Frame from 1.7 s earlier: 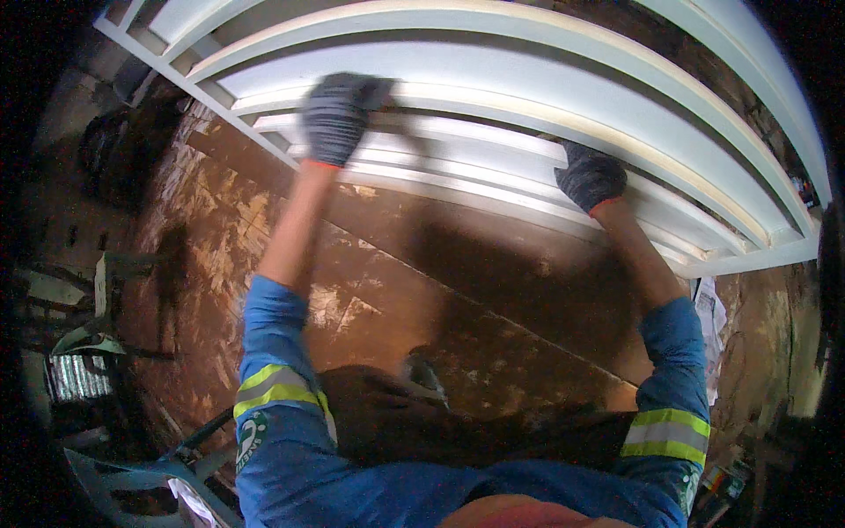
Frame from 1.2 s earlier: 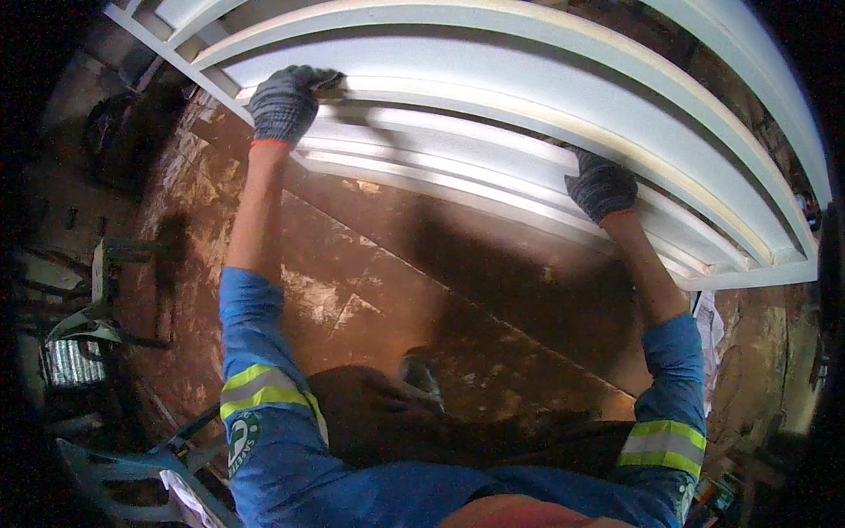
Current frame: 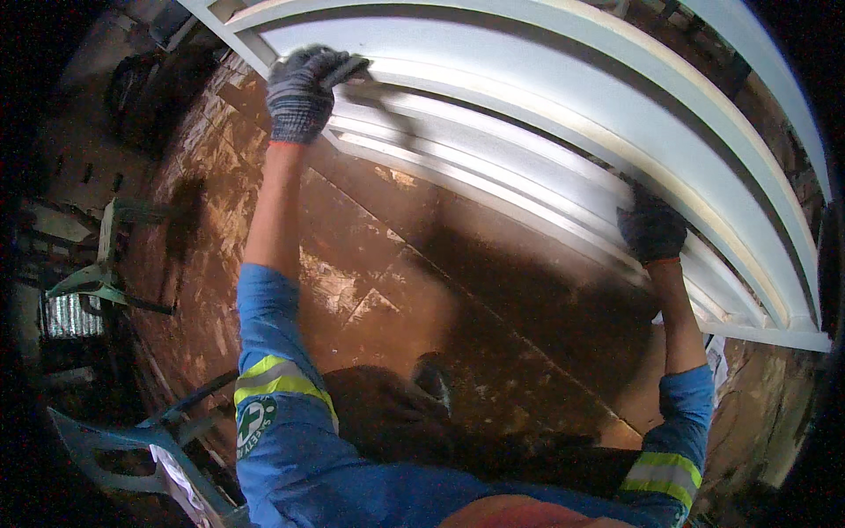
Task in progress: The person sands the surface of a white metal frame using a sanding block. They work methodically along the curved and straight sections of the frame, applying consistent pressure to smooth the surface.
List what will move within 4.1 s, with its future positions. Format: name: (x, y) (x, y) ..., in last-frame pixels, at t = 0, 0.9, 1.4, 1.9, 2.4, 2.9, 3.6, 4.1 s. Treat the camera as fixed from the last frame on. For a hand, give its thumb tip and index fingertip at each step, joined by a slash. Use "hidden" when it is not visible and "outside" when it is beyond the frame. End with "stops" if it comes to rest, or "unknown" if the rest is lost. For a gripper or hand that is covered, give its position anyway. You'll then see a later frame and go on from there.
dark sanding block: (351, 67) (404, 86) (433, 97) (442, 105) (451, 103) (435, 97) (309, 81) (341, 75)
left hand: (334, 70)/(363, 51) (405, 86)/(408, 75) (412, 89)/(424, 75) (415, 91)/(422, 71) (427, 95)/(423, 76) (411, 85)/(409, 68) (299, 97)/(307, 76) (331, 74)/(339, 58)

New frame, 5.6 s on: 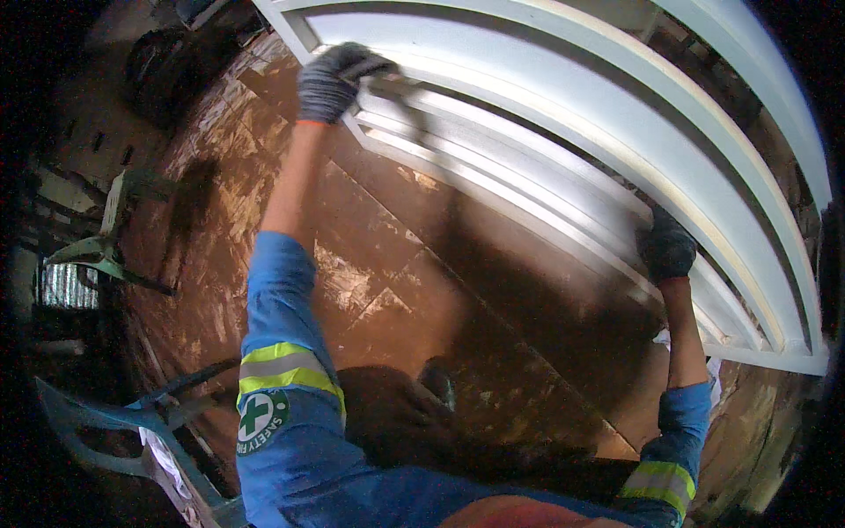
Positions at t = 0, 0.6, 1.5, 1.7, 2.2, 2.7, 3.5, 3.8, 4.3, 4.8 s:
dark sanding block: (378, 67) (382, 70) (327, 98) (337, 86) (436, 104) (418, 87) (675, 276) (580, 186) (715, 309) (757, 369)
left hand: (363, 69)/(372, 62) (382, 73)/(388, 58) (336, 102)/(323, 83) (337, 79)/(322, 65) (432, 103)/(410, 70) (403, 93)/(424, 72) (665, 265)/(696, 236) (585, 198)/(587, 124) (712, 306)/(732, 246) (755, 367)/(778, 320)
right hand: (636, 231)/(648, 202) (641, 231)/(655, 206) (638, 228)/(651, 205) (642, 235)/(654, 208) (641, 233)/(652, 204) (636, 230)/(647, 204) (618, 315)/(617, 291) (583, 352)/(578, 339) (578, 356)/(571, 344) (604, 324)/(600, 314)

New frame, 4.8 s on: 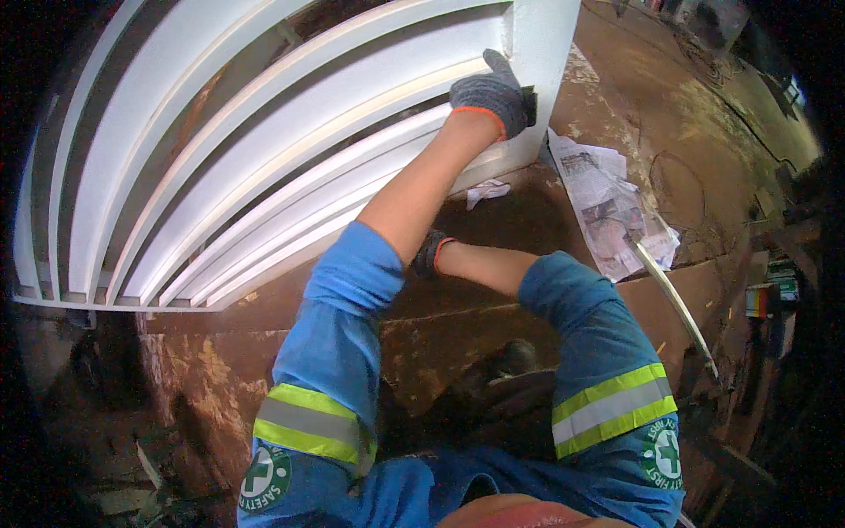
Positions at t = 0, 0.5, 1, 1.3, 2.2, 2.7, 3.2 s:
dark sanding block: (527, 107) (343, 164) (252, 211) (250, 208) (225, 202) (213, 228) (220, 241)
left hand: (517, 110)/(475, 57) (349, 179)/(352, 121) (233, 226)/(233, 196) (200, 236)/(201, 225) (210, 234)/(215, 223) (218, 245)/(246, 219) (282, 246)/(279, 231)
right hand: (395, 259)/(391, 255) (366, 305)/(365, 299) (263, 212)/(263, 192) (257, 209)/(266, 199) (263, 180)/(252, 169) (230, 264)/(216, 228) (256, 269)/(226, 223)

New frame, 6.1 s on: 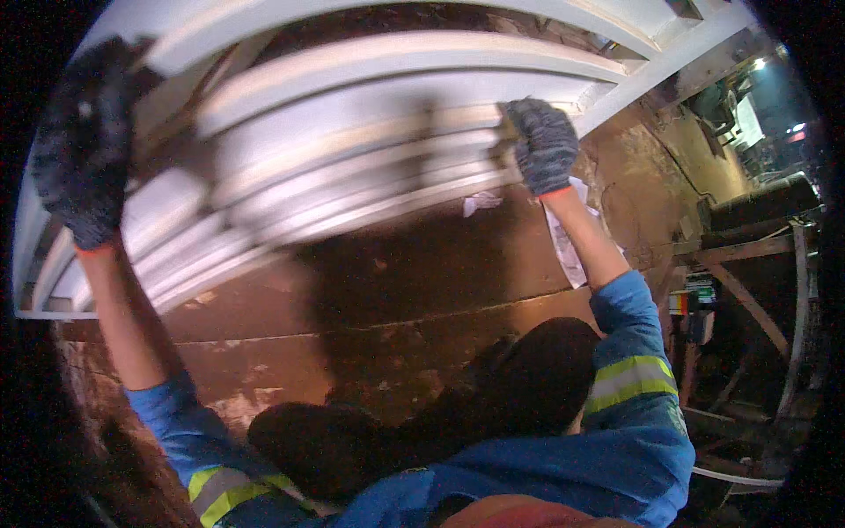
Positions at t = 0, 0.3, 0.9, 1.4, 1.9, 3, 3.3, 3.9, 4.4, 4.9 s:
dark sanding block: (510, 121) (327, 170) (530, 119) (483, 117) (363, 154) (528, 117) (444, 130) (410, 131) (351, 160) (355, 159)
right hand: (517, 131)/(509, 109) (345, 165)/(348, 153) (514, 120)/(508, 109) (485, 122)/(482, 114) (381, 143)/(383, 138) (520, 123)/(515, 114) (433, 145)/(431, 131) (401, 142)/(401, 132) (375, 153)/(374, 140) (375, 149)/(377, 144)

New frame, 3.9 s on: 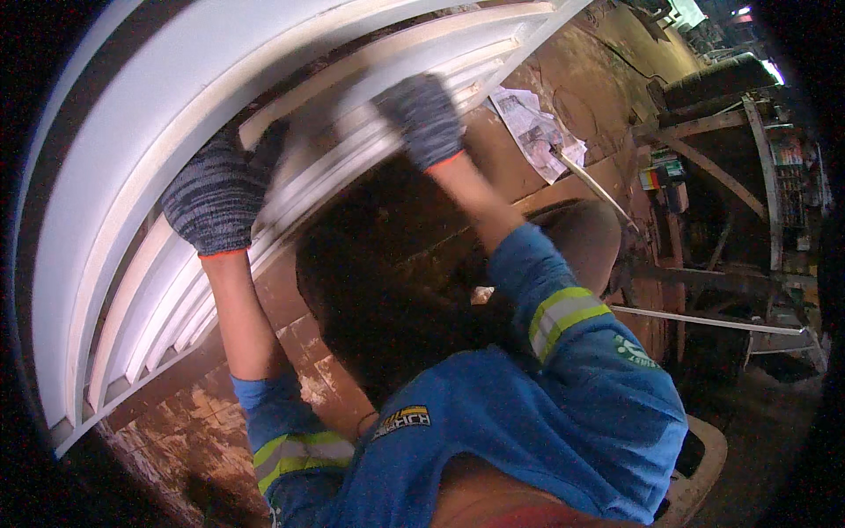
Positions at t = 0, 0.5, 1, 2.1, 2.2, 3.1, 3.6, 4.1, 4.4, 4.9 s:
dark sanding block: (389, 102) (350, 139) (352, 137) (366, 119) (257, 212) (184, 252) (366, 109) (245, 234) (318, 155) (343, 134)
left hand: (276, 129)/(234, 112) (278, 121)/(232, 111) (264, 117)/(234, 105) (145, 225)/(126, 216) (144, 222)/(126, 216) (143, 228)/(125, 222) stops
right hand: (386, 112)/(382, 104) (369, 128)/(362, 118) (366, 124)/(365, 120) (354, 133)/(352, 126) (261, 198)/(270, 192) (184, 263)/(190, 252) (371, 109)/(376, 105) (262, 219)/(258, 211) (316, 159)/(311, 157) (351, 135)/(347, 131)

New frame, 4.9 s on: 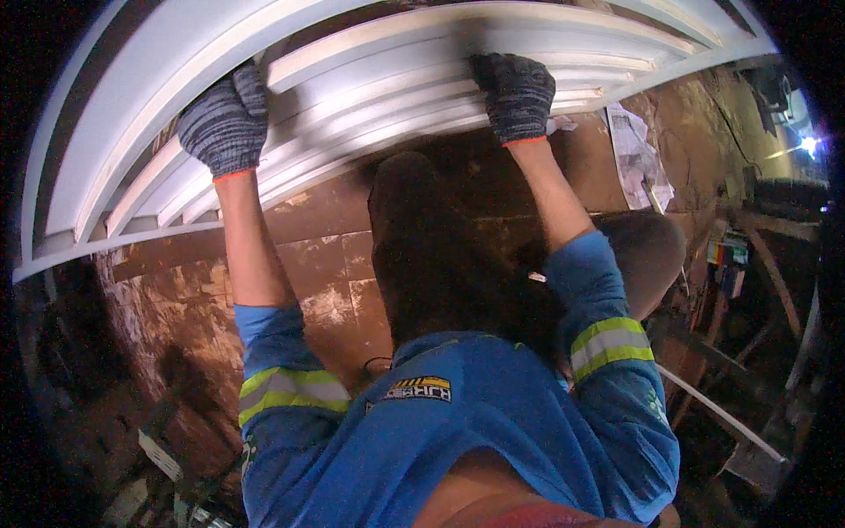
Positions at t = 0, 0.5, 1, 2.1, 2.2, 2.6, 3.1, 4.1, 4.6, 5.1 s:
dark sanding block: (483, 71) (470, 72) (457, 72) (435, 78) (437, 81) (624, 67) (612, 67) (624, 63) (620, 69) (619, 90)
left hand: (252, 67)/(231, 61) (262, 62)/(244, 58) (255, 63)/(234, 59) (218, 91)/(205, 83) (208, 89)/(199, 81) (213, 90)/(202, 93) (214, 92)/(205, 96) (210, 90)/(205, 98) (213, 93)/(205, 97) (199, 103)/(194, 105)
right hand: (491, 75)/(488, 71) (288, 120)/(300, 111) (439, 78)/(445, 79) (451, 77)/(455, 76) (449, 81)/(450, 73) (621, 73)/(617, 63) (607, 75)/(603, 65) (626, 76)/(619, 59) (619, 73)/(615, 65) (620, 100)/(616, 82)

